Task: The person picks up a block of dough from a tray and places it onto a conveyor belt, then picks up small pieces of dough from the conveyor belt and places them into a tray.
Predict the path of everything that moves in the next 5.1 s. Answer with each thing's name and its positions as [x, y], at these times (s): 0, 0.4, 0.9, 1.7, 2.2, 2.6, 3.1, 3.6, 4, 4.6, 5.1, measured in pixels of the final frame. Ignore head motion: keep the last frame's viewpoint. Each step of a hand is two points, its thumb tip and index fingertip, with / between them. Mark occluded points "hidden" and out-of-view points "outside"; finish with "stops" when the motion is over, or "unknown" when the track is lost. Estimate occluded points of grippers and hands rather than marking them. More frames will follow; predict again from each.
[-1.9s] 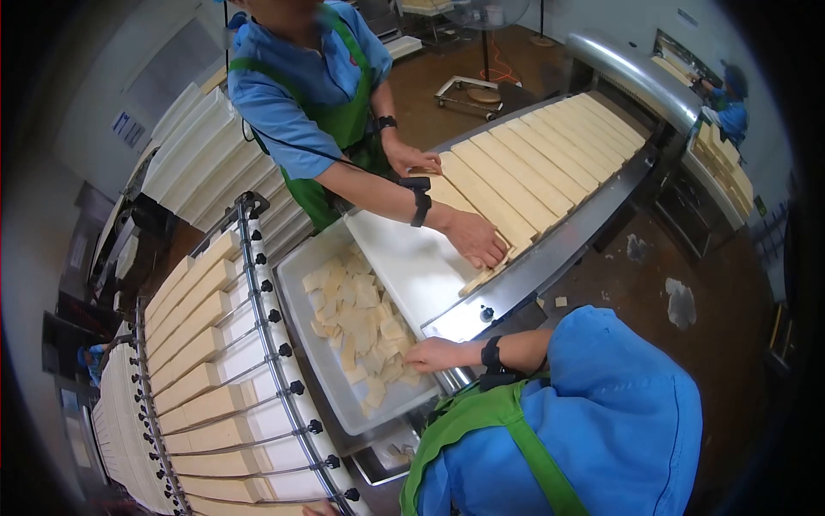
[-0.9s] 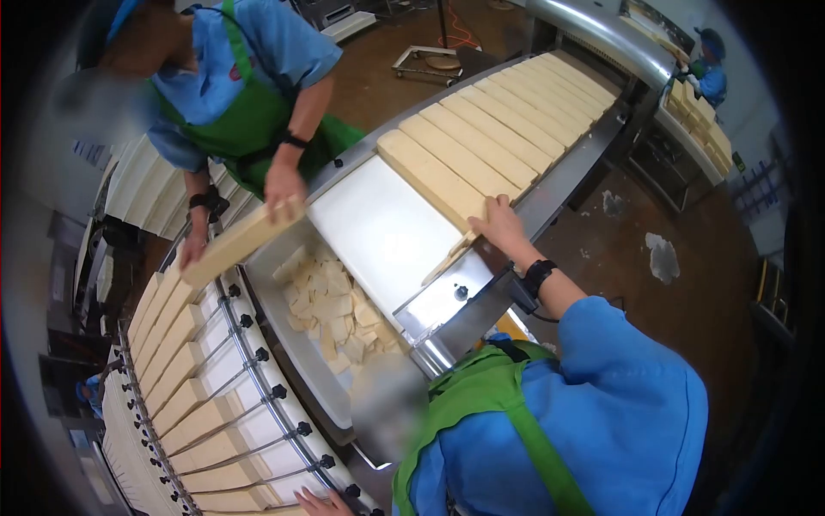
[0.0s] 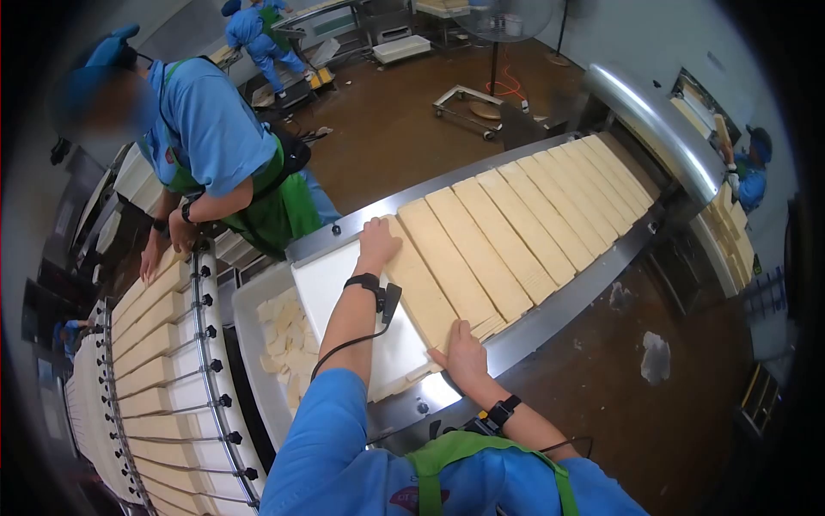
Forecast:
long dough block: [419, 286] [351, 339] [234, 499] outside outside outside [211, 513] [200, 509] [214, 513] stops
long dough block: [480, 255] [480, 255] [480, 255] [480, 255] [480, 255] [480, 255] [480, 255] [480, 255] [480, 255] [429, 287] [361, 333]
small dough offcut: hidden hidden hidden outside [260, 497] [327, 441] hidden hidden hidden hidden hidden
left hand: [395, 240]/[385, 224] [312, 332]/[292, 321] [191, 496]/[194, 491] [195, 512]/[188, 511] outside outside [250, 514]/[237, 513] [245, 511]/[225, 507] [289, 439]/[275, 424] [398, 235]/[389, 218] [308, 339]/[290, 333]
right hand: [433, 353]/[457, 331] [417, 359]/[421, 316] [284, 491]/[269, 471] outside/[233, 511] [258, 491]/[238, 479] [333, 451]/[327, 442] [328, 455]/[322, 449] [465, 354]/[477, 338] [451, 343]/[478, 327] [446, 350]/[470, 332] [417, 353]/[415, 311]

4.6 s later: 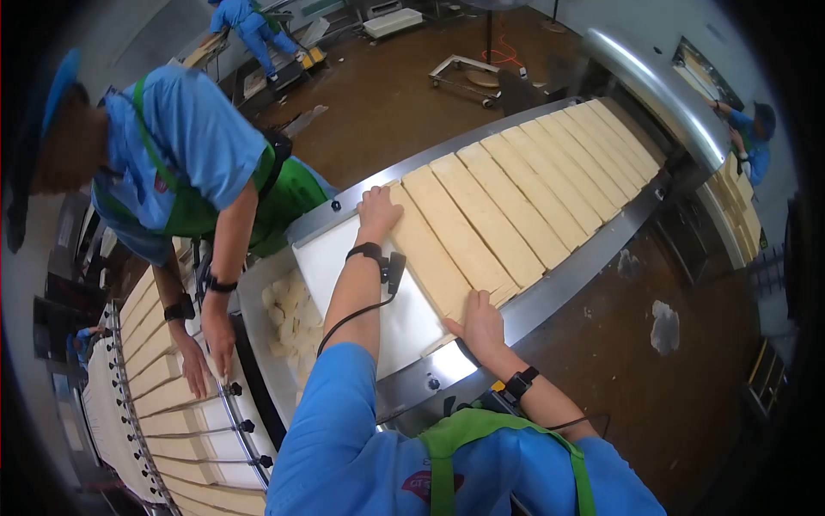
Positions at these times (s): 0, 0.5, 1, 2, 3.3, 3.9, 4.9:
long dough block: [429, 258] [347, 320] [243, 477] [215, 488] [218, 483] [204, 481] [204, 481]
small dough offcut: hidden hidden [292, 461] [283, 426] hidden hidden hidden
left hand: [396, 207]/[386, 191] [312, 318]/[294, 313] [204, 468]/[207, 465] [252, 483]/[231, 478] [250, 479]/[229, 476] outside outside
right hand: [448, 322]/[472, 303] [419, 326]/[415, 284] [271, 472]/[261, 454] [289, 427]/[277, 412] [348, 424]/[341, 419] [350, 422]/[344, 417] [350, 418]/[343, 413]

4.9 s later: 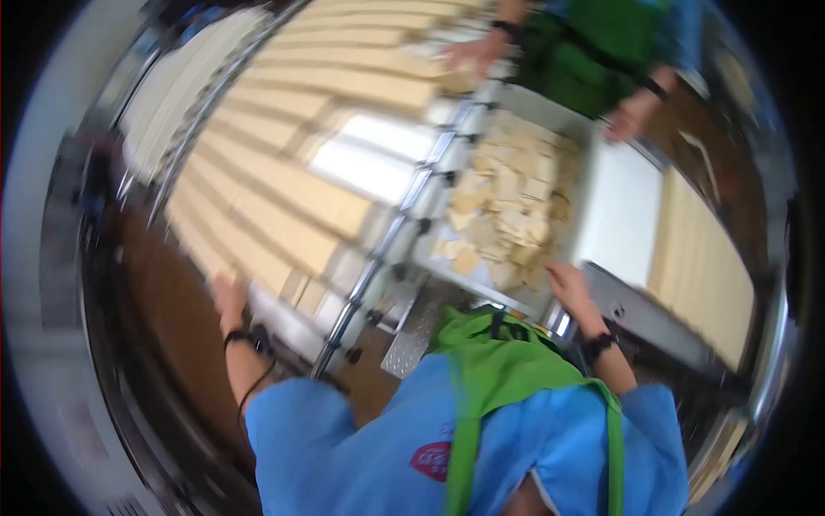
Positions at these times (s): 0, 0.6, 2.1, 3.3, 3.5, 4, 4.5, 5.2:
long dough block: [670, 239] [670, 239] [498, 182] [330, 144] stops
long dough block: [696, 258] [696, 258] [696, 258] [696, 258] [696, 258] [684, 244] [659, 227] [465, 147]
left hand: [242, 277]/[222, 276] [419, 163]/[406, 141] [397, 133]/[398, 134] [441, 157]/[442, 139] [564, 192]/[573, 173] [677, 200]/[682, 188] [641, 179]/[635, 159] [373, 100]/[374, 102]
right hand: [551, 275]/[548, 266] [651, 283]/[667, 289] [564, 228]/[585, 187] [582, 232]/[591, 216] [663, 291]/[672, 288] [662, 288]/[676, 292] [658, 286]/[670, 275] [546, 174]/[563, 153]

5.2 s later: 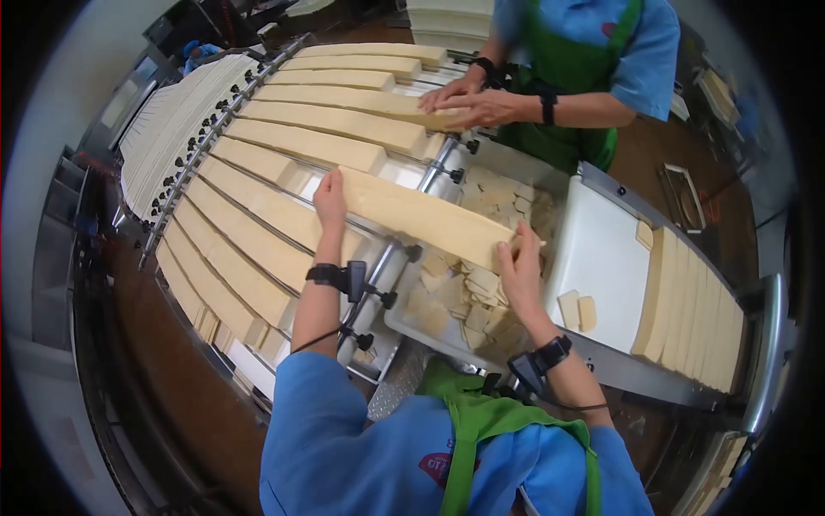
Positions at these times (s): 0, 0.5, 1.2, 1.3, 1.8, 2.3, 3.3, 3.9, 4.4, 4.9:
long dough block: [425, 218] [365, 202] [294, 173] [268, 239] stops
long dough block: [655, 294] [655, 294] [655, 294] [655, 294] [637, 283] [619, 284] [266, 378] [251, 372] [246, 364] [250, 362]
small dough offcut: hidden [408, 217] [544, 261] [544, 261] hidden hidden hidden hidden hidden hidden
small dough offcut: hidden hidden hidden hidden hidden hidden [318, 419] [297, 419] [286, 404] [445, 315]
left hand: [338, 172]/[341, 172] [312, 182]/[305, 177] [397, 188]/[398, 170] [454, 208]/[459, 190] [653, 241]/[659, 229] [629, 230]/[626, 212] [208, 330]/[214, 329] [206, 326]/[195, 320] [212, 321]/[201, 312] [203, 314]/[192, 308]
right hand: [501, 247]/[521, 223] [420, 216]/[419, 197] [558, 274]/[579, 258] [608, 311]/[631, 305] [627, 338]/[647, 340] [624, 344]/[644, 336] [302, 413]/[302, 396] [288, 412]/[284, 398] [291, 395]/[276, 376] [459, 319]/[455, 291]

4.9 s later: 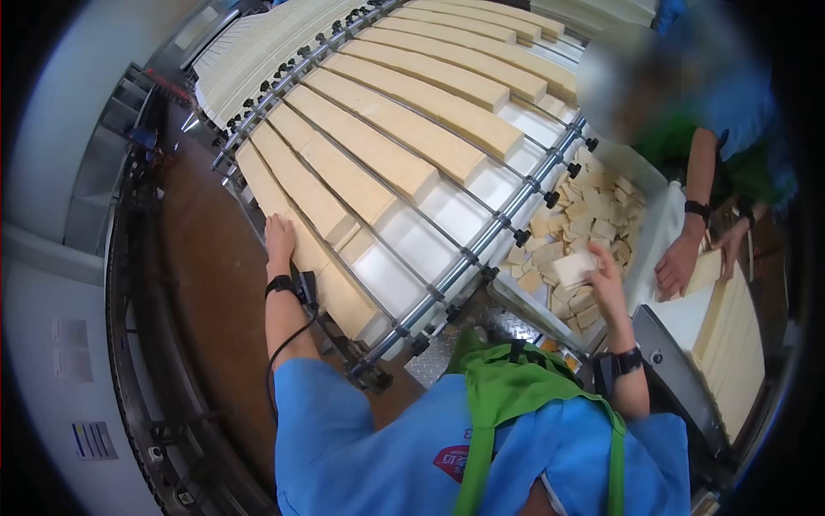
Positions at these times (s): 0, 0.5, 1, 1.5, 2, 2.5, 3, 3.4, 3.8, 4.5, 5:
long dough block: [331, 284] [327, 277] [325, 273] hidden hidden hidden [305, 258] stops
long dough block: [722, 348] [722, 348] [722, 348] [722, 348] [701, 297] [688, 286] [639, 239] [427, 300] [399, 303] [377, 277] [385, 276]
small dough offcut: hidden hidden hidden hidden hidden hidden hidden [499, 350] [466, 365] [442, 331] [603, 274]
left hand: [289, 221]/[275, 213] [287, 218]/[278, 211] [301, 215]/[296, 208] [609, 205]/[613, 189] [722, 262]/[727, 252] [704, 240]/[704, 222] [627, 187]/[612, 175] [349, 224]/[355, 224] [350, 245]/[342, 238] [428, 345]/[375, 314] [418, 330]/[374, 293]
right hand: [586, 275]/[587, 248] [525, 296]/[524, 272] [534, 302]/[531, 280] [693, 343]/[701, 348] [698, 341]/[706, 352] [695, 337]/[704, 341] [672, 300]/[695, 271] [506, 343]/[497, 323] [464, 357]/[454, 335] [448, 328]/[426, 296] [607, 289]/[611, 264]

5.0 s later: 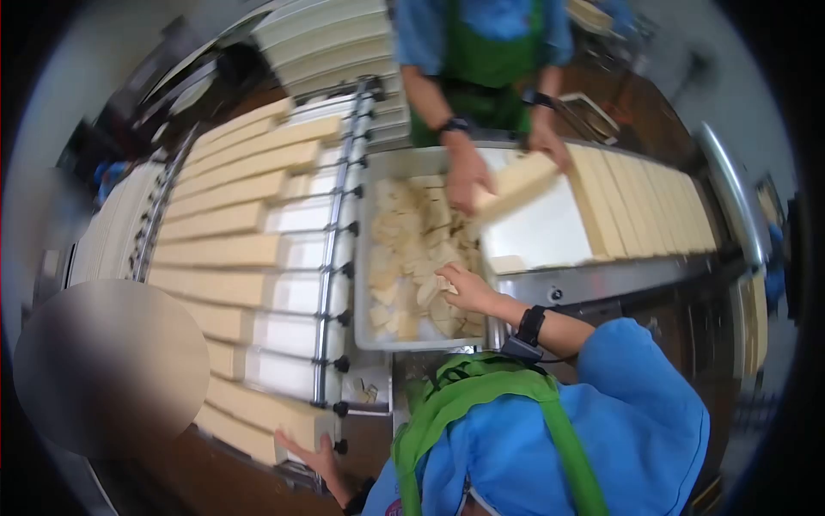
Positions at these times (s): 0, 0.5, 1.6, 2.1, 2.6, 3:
long dough block: [275, 414] hidden hidden hidden hidden [263, 402]
left hand: [325, 436]/[278, 430] [339, 381]/[307, 381] [374, 336]/[340, 328] [371, 336]/[335, 327] unknown
right hand: [448, 296]/[436, 274] [494, 299]/[486, 290] [496, 299]/[493, 296] [499, 298]/[497, 296] unknown

